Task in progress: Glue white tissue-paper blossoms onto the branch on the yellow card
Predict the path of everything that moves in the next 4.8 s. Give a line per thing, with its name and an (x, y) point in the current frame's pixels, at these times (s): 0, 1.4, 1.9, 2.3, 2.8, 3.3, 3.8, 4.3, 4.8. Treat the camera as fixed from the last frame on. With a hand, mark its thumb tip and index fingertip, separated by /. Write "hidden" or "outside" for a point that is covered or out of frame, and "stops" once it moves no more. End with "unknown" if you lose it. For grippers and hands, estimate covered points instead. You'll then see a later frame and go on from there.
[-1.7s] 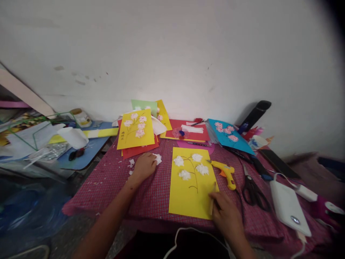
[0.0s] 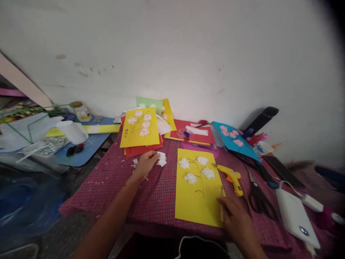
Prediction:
wooden pencil: (222, 204) (170, 185) (170, 185) (170, 185) (170, 185) (170, 185) (170, 185) (176, 188) (183, 192)
white tissue-paper piece: (159, 155) (169, 172) (168, 167) (167, 165) (174, 173) (173, 172) (172, 171) (163, 159) (163, 159)
left hand: (161, 155)/(161, 157) (172, 176)/(168, 177) (168, 166)/(166, 168) (166, 162)/(163, 165) (173, 174)/(176, 172) (171, 171)/(171, 174) (172, 171)/(172, 171) (164, 159)/(163, 160) (163, 159)/(161, 160)
right hand: (224, 206)/(218, 200) (172, 171)/(173, 177) (177, 167)/(178, 173) (181, 167)/(180, 174) (181, 170)/(180, 177) (173, 173)/(175, 177) (174, 173)/(174, 178) (171, 182)/(170, 178) (186, 196)/(178, 190)

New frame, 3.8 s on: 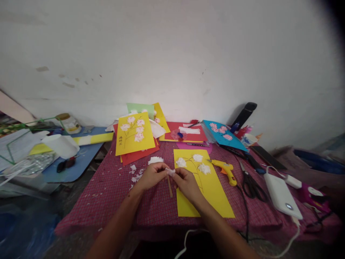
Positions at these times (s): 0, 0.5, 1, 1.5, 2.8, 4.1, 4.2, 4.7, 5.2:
wooden pencil: (170, 185) (176, 187) (182, 190) (209, 185) (206, 185) (207, 187) stops
white tissue-paper piece: (170, 171) (160, 161) (160, 161) (181, 179) (186, 185) (190, 194) stops
white tissue-paper piece: (172, 172) (165, 169) stops
left hand: (170, 171)/(170, 172) (161, 161)/(160, 162) (161, 161)/(159, 163) (182, 178)/(179, 179) (187, 186)/(188, 182) (193, 200)/(195, 189) stops
right hand: (172, 173)/(173, 178) (170, 183)/(169, 178) (186, 193)/(178, 189) (208, 185)/(206, 180) (206, 184)/(205, 185) (202, 185)/(202, 187) (203, 187)/(200, 184) (201, 186)/(203, 193) (207, 182)/(206, 186)

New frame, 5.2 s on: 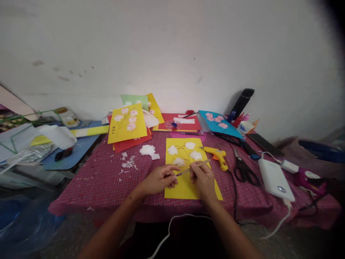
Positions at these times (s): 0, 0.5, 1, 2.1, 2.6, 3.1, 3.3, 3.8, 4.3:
wooden pencil: (194, 168) (201, 164) (200, 165) (203, 192) (207, 188) (204, 178) (203, 175) (200, 165) (194, 155)
white tissue-paper piece: (176, 176) (164, 169) hidden (173, 176) stops
left hand: (177, 178)/(181, 172) (163, 170)/(167, 163) (174, 184)/(177, 175) (168, 203)/(171, 179) (168, 203)/(172, 181) (168, 204)/(171, 182) (168, 203)/(172, 182) (157, 177)/(162, 169) (160, 152)/(160, 156)
right hand: (193, 164)/(192, 168) (200, 160)/(199, 164) (200, 161)/(198, 168) (200, 204)/(194, 184) (202, 191)/(201, 173) (201, 182)/(201, 164) (199, 184)/(200, 165) (196, 170)/(193, 156) (191, 156)/(188, 147)

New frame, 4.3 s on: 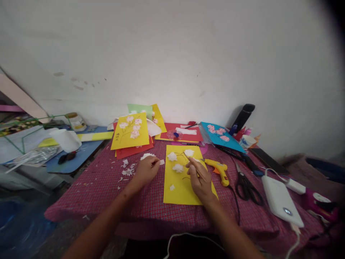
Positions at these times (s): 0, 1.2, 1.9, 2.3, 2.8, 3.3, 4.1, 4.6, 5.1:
wooden pencil: (194, 167) (183, 166) (185, 169) (186, 168) (187, 168) (186, 169) (197, 165) stops
white tissue-paper piece: (161, 162) (169, 165) (171, 170) (171, 169) (171, 172) (171, 173) (168, 168) (172, 182) (171, 183)
left hand: (160, 162)/(161, 166) (169, 168)/(170, 164) (172, 170)/(172, 171) (172, 171)/(172, 171) (173, 172)/(173, 171) (173, 173)/(173, 172) (168, 170)/(169, 170) (171, 187)/(175, 185) (151, 162)/(155, 160)
right hand: (191, 168)/(188, 158) (186, 165)/(181, 165) (185, 165)/(181, 169) (188, 166)/(186, 168) (187, 166)/(186, 170) (186, 168)/(185, 168) (198, 162)/(198, 166) stops

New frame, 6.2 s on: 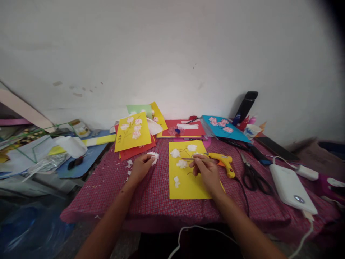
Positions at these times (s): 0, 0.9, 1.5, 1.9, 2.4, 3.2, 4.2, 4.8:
wooden pencil: (198, 160) (171, 154) (177, 153) (176, 154) (175, 154) (173, 154) (188, 168) (186, 169)
white tissue-paper piece: (154, 158) (161, 156) (168, 156) (166, 158) (166, 159) (164, 160) (173, 158) (172, 162)
left hand: (155, 158)/(156, 159) (161, 154)/(161, 157) (160, 153)/(158, 159) (161, 158)/(158, 160) (162, 159)/(158, 162) (166, 164)/(167, 158) (174, 159)/(175, 162) (174, 165)/(176, 164)
right hand: (196, 158)/(193, 158) (165, 161)/(165, 156) (173, 159)/(172, 156) (172, 161)/(172, 157) (172, 161)/(172, 158) (170, 164)/(169, 162) (189, 173)/(185, 168) (186, 173)/(182, 170)

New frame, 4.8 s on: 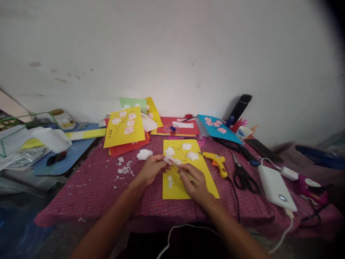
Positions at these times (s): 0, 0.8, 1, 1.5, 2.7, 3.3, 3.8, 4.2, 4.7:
wooden pencil: (182, 169) (187, 166) (187, 166) (187, 166) (187, 166) (188, 166) (196, 163) stops
white tissue-paper piece: (168, 160) (170, 163) (171, 166) (172, 168) (173, 168) (172, 169) (171, 171) (169, 178) (168, 177)
left hand: (169, 164)/(171, 163) (172, 165)/(171, 166) (173, 167)/(170, 166) (174, 168)/(171, 168) (174, 170)/(172, 169) (175, 169)/(172, 169) (171, 172)/(172, 173) (164, 176)/(172, 179) (157, 165)/(162, 162)
right hand: (182, 173)/(178, 169) (188, 164)/(185, 165) (188, 163)/(185, 166) (186, 164)/(183, 165) (185, 168)/(183, 167) (185, 165)/(183, 172) (193, 161)/(193, 164) stops

